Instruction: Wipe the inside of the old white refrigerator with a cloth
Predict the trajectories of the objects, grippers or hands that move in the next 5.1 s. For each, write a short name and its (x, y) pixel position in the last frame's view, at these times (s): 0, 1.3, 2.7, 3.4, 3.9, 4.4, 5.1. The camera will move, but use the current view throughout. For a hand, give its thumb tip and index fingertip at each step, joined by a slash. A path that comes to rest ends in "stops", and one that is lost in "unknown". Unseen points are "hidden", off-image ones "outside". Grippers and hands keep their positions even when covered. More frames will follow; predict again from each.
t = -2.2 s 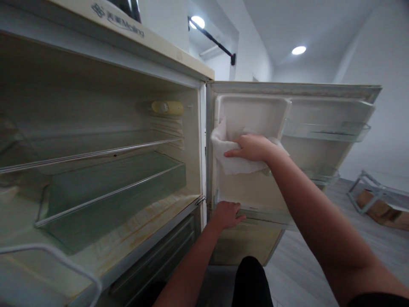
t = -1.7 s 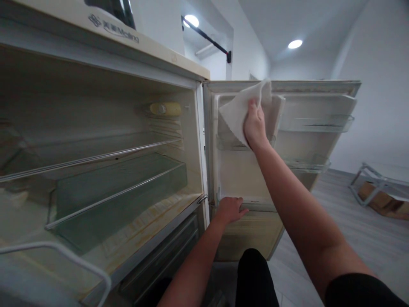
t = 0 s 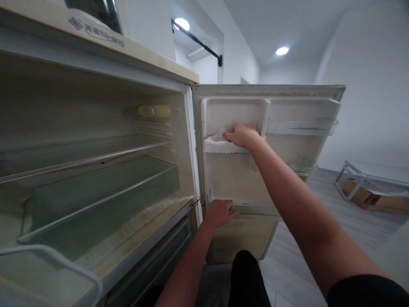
right hand: (223, 135)/(232, 135) (212, 136)/(224, 143) (214, 153)/(217, 149) (214, 153)/(216, 148) (214, 154)/(216, 148) (213, 153)/(216, 148) (236, 154)/(231, 147)

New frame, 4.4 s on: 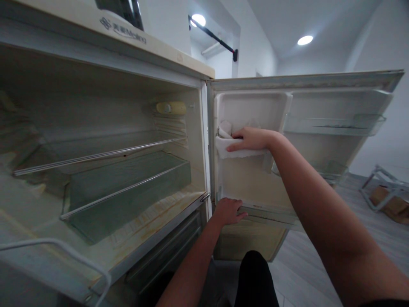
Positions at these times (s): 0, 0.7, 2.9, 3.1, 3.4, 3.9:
white cloth: (234, 145) (239, 142) (329, 96) (328, 100) (328, 104) (323, 106)
white refrigerator door: (285, 153) (284, 153) (276, 154) stops
right hand: (227, 150)/(230, 146) (250, 153)/(245, 145) (291, 100)/(288, 98) unknown

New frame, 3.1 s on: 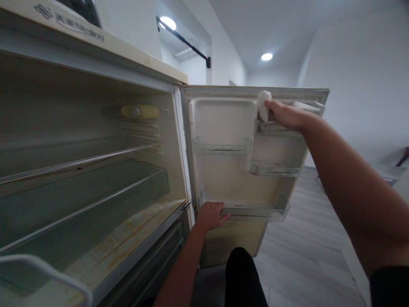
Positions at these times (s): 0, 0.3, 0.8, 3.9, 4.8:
white cloth: (286, 109) (286, 112) (283, 114) (263, 126) (261, 126)
left hand: (229, 216)/(221, 214) (229, 216)/(221, 214) (229, 216)/(221, 214) (239, 205)/(224, 214) (240, 205)/(224, 213)

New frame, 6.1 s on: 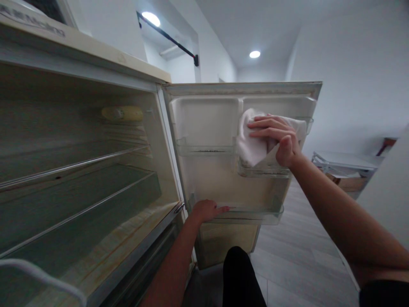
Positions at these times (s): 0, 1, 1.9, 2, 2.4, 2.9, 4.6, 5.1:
white cloth: (262, 141) (281, 128) (265, 126) (277, 127) (286, 132) (254, 99) hidden hidden
right hand: (284, 127)/(252, 135) (281, 130)/(283, 117) (271, 129)/(267, 114) (285, 128)/(281, 117) (286, 133)/(284, 119) (269, 91)/(268, 85) unknown

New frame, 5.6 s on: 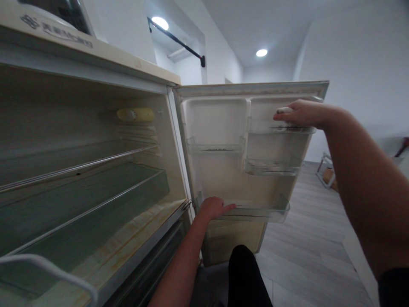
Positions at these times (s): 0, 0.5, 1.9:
white cloth: (285, 113) (275, 183) (232, 205)
left hand: (236, 206)/(221, 213) (236, 207)/(225, 209) (226, 219)/(233, 210)
right hand: (273, 115)/(289, 120) (284, 180)/(281, 191) (232, 213)/(228, 197)

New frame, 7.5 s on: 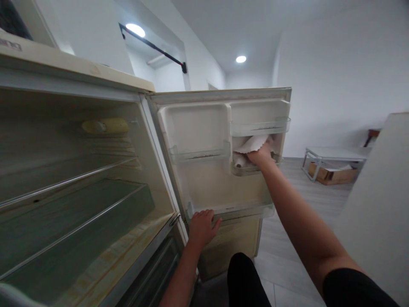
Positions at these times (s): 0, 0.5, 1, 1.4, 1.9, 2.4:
white cloth: (252, 148) (255, 148) (239, 151) (249, 157) (241, 170) (238, 175)
left hand: (220, 218)/(213, 220) (219, 219)/(213, 222) (220, 218)/(213, 220) (219, 221)/(212, 223) (216, 225)/(208, 227) (215, 227)/(208, 229)
right hand: (246, 147)/(246, 139) (249, 148)/(254, 138) (231, 156)/(223, 148) (256, 163)/(254, 157) (243, 173)/(239, 173) (245, 179)/(238, 179)

